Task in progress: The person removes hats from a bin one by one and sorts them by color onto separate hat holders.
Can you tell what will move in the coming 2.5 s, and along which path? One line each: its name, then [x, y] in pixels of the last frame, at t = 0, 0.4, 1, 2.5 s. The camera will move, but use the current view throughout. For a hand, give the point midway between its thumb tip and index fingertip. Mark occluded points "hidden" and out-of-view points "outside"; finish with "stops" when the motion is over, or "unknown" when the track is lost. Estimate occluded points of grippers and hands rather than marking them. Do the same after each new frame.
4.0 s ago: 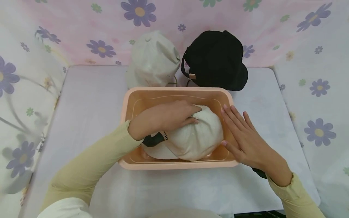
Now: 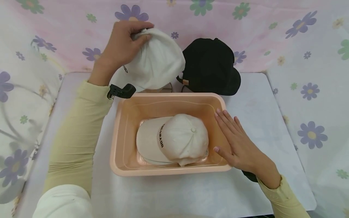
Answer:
white baseball cap: hidden [154, 66] [154, 66] [145, 65]

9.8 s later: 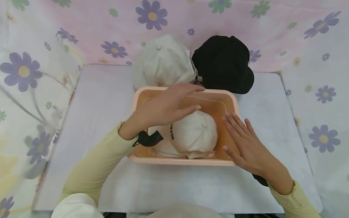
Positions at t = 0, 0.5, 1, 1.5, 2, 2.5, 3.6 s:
left hand: [199, 99] [207, 109] [206, 118] [206, 126] [206, 130] [203, 127] [206, 121]

